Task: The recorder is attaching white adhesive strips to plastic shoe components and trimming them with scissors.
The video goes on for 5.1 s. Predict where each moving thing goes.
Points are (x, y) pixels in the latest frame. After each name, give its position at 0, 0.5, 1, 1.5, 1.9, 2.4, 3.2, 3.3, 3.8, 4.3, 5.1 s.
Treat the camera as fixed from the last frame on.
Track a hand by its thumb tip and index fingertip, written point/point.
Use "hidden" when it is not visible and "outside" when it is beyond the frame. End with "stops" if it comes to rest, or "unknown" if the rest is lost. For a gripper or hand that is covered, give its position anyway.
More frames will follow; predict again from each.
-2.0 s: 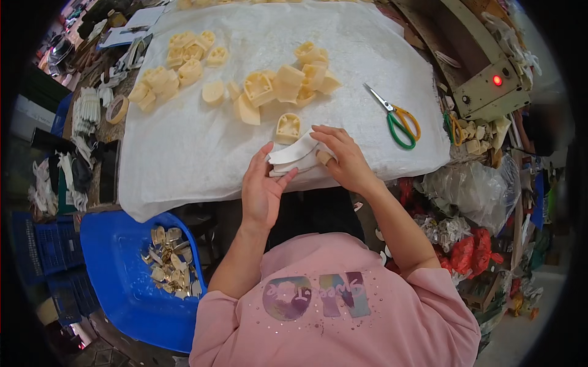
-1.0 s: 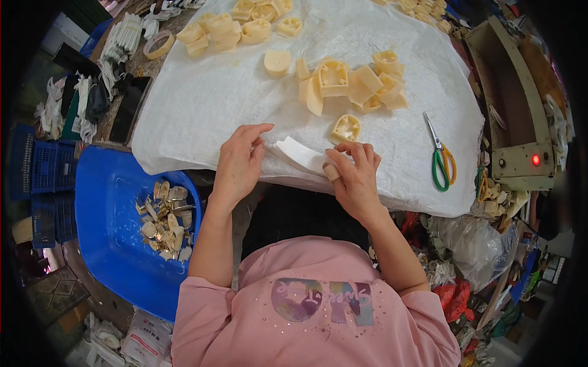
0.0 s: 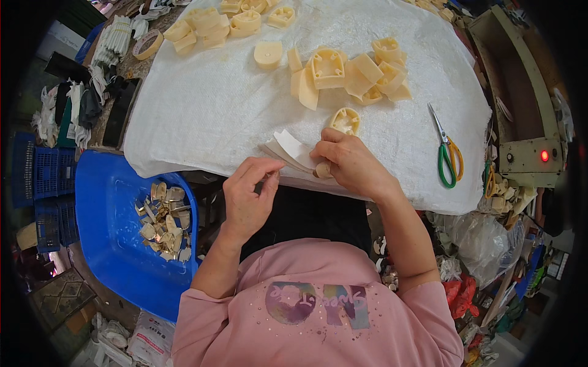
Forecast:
stack of white strips: (292, 154) (294, 150) (320, 157) stops
white and gold adhesive strip: (294, 145) (298, 147) (426, 133) (290, 144) (298, 144) (312, 146) (334, 162) (333, 161) (336, 162) (330, 167) (327, 171)
cream plastic shoe heel: (345, 121) (345, 121) (345, 121) (343, 124) (377, 120) (401, 144) (370, 191) (368, 191) (369, 189) (361, 182) (348, 180)
left hand: (276, 171)/(279, 162) (302, 176)/(308, 166) (305, 176)/(310, 167) (279, 145)/(299, 130) (280, 146)/(301, 124) (301, 145)/(323, 131) (337, 166)/(362, 146) (336, 167)/(361, 146) (339, 169)/(364, 148) (332, 170)/(353, 149) (321, 175)/(330, 162)
right hand: (325, 166)/(318, 157) (325, 165)/(318, 157) (430, 142)/(434, 140) (360, 155)/(352, 128) (381, 137)/(388, 117) (407, 161)/(410, 134) (381, 189)/(398, 182) (378, 189)/(395, 181) (379, 187)/(395, 180) (369, 183)/(387, 167) (363, 198)/(355, 187)

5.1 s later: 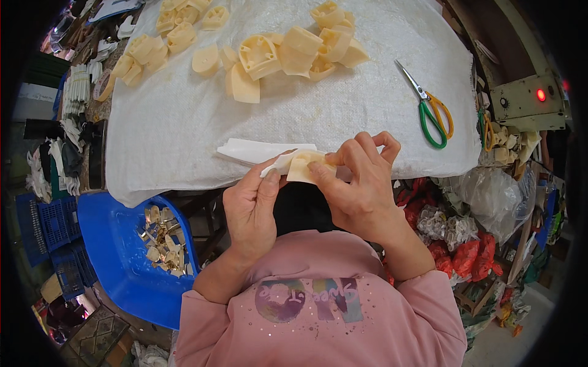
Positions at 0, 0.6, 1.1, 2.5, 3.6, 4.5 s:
white and gold adhesive strip: (279, 165) (285, 173) (301, 171) (307, 173) (315, 184) (343, 168)
cream plastic shoe heel: (308, 168) (308, 170) (314, 162) (315, 184) (322, 179) (323, 187)
left hand: (271, 171)/(283, 153) (281, 172)/(295, 159) (280, 176)/(291, 145) (303, 185)/(300, 174) (332, 199)/(315, 181) (310, 206)/(318, 207)
right hand: (330, 184)/(311, 175) (332, 187)/(317, 177) (330, 175)/(319, 166) (330, 196)/(318, 176) (334, 189)/(325, 177) (369, 170)/(356, 158)

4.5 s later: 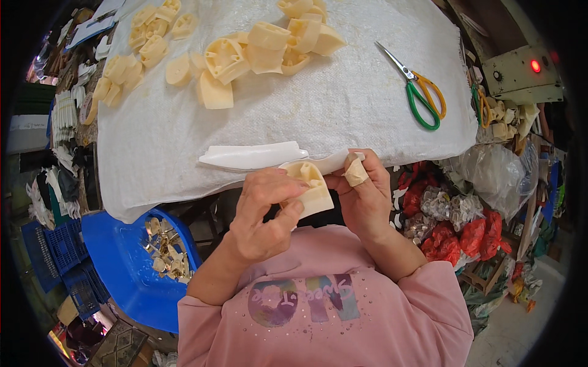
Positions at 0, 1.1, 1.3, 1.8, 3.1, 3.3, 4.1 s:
white and gold adhesive strip: (326, 164) (316, 177) (314, 170) (332, 185) (311, 181) (315, 185) (312, 159)
cream plastic shoe heel: (307, 187) (304, 191) (305, 184) (318, 195) (320, 193) (327, 199) (312, 186)
left hand: (296, 207)/(300, 210) (300, 208)/(300, 218) (297, 199)/(298, 205) (303, 210)/(310, 218) (313, 191)/(306, 180) (322, 195)/(314, 186) (295, 177)/(315, 134)
right hand: (355, 164)/(340, 152) (336, 193)/(318, 177) (338, 191)/(318, 172) (329, 217)/(305, 159) (322, 178)/(324, 172) (322, 176)/(330, 172) (308, 207)/(320, 139)

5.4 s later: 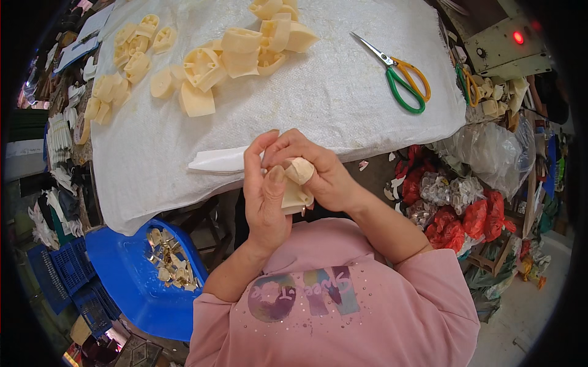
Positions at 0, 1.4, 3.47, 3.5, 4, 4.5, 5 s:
white and gold adhesive strip: (294, 188) (255, 152) (276, 146) (275, 147) (281, 139) (284, 136) (285, 132)
cream plastic shoe heel: (294, 190) (271, 168) (282, 170) (281, 171) (280, 161) stops
left hand: (270, 168)/(278, 135) (272, 182)/(254, 135) (296, 175)/(266, 158) (294, 174)/(264, 158) (291, 163)/(259, 153) (290, 170)/(265, 137) (291, 173)/(280, 130)
right hand: (286, 171)/(271, 164) (287, 174)/(267, 136) (294, 145)/(278, 138) (294, 143)/(276, 137) (282, 165)/(284, 121) (297, 151)/(281, 129) (299, 151)/(289, 126)

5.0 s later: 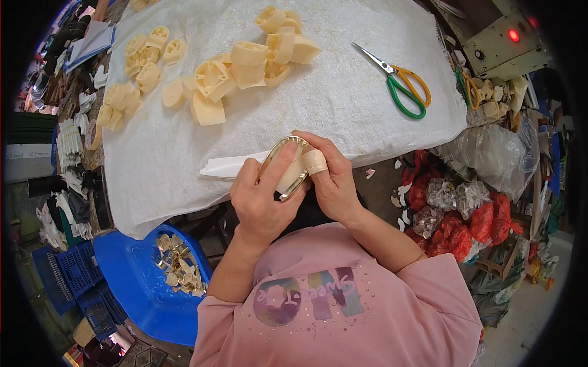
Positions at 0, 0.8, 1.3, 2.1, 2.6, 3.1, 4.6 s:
stack of white strips: (231, 166) (231, 166) (231, 166) (231, 166) (231, 166) (231, 166) (219, 171)
white and gold adhesive strip: (292, 140) (305, 147) (295, 163) (302, 173) (306, 187) (313, 193) hidden
cream plastic shoe heel: (288, 168) (318, 160) (308, 176) (312, 184) (291, 185) (298, 189) hidden
left hand: (298, 179)/(287, 138) (280, 190)/(294, 173) (295, 191)/(283, 180) (297, 191)/(295, 188) (282, 194)/(287, 194) (288, 196)/(294, 197) (195, 201)/(195, 191)
right hand: (305, 158)/(296, 135) (327, 137)/(310, 130) (316, 157)/(303, 163) (311, 162)/(301, 173) (316, 198)/(294, 173) (312, 197)/(300, 184) (258, 179)/(257, 171)

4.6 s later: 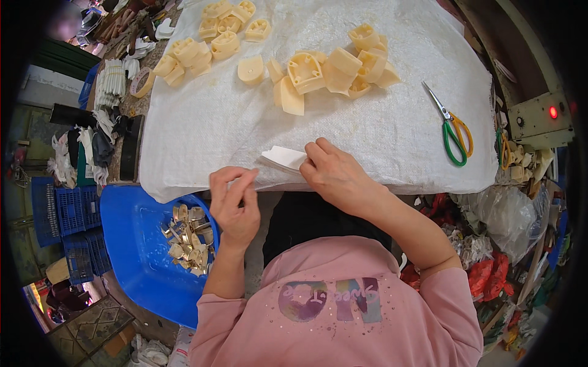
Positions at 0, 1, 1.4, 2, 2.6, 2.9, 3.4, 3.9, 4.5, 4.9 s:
stack of white strips: (287, 159) (350, 164) stops
white adhesive strip: (288, 155) (313, 148) (329, 103) (325, 95) (327, 152) (323, 155) (324, 166) (324, 174) (327, 170) (333, 178)
cream plastic shoe heel: (371, 66) (371, 66) (370, 64) (402, 133) (412, 142) (433, 154) (363, 192) (362, 188) (356, 181) (350, 179)
left hand: (246, 181)/(252, 170) (310, 143)/(328, 130) (328, 101)/(340, 84) (323, 90)/(338, 77) (305, 142)/(326, 126) (302, 149)/(323, 133) (315, 167)/(341, 151) (323, 177)/(342, 153) (307, 169)/(323, 151) (325, 173)/(335, 167)
right hand: (314, 178)/(314, 170) (365, 139)/(371, 119) (371, 72)/(381, 58) (399, 142)/(406, 126) (425, 155)/(417, 130) (426, 162)/(446, 140) (372, 188)/(382, 179) (372, 185)/(382, 175) (362, 192)/(363, 181) (362, 195)/(356, 188)

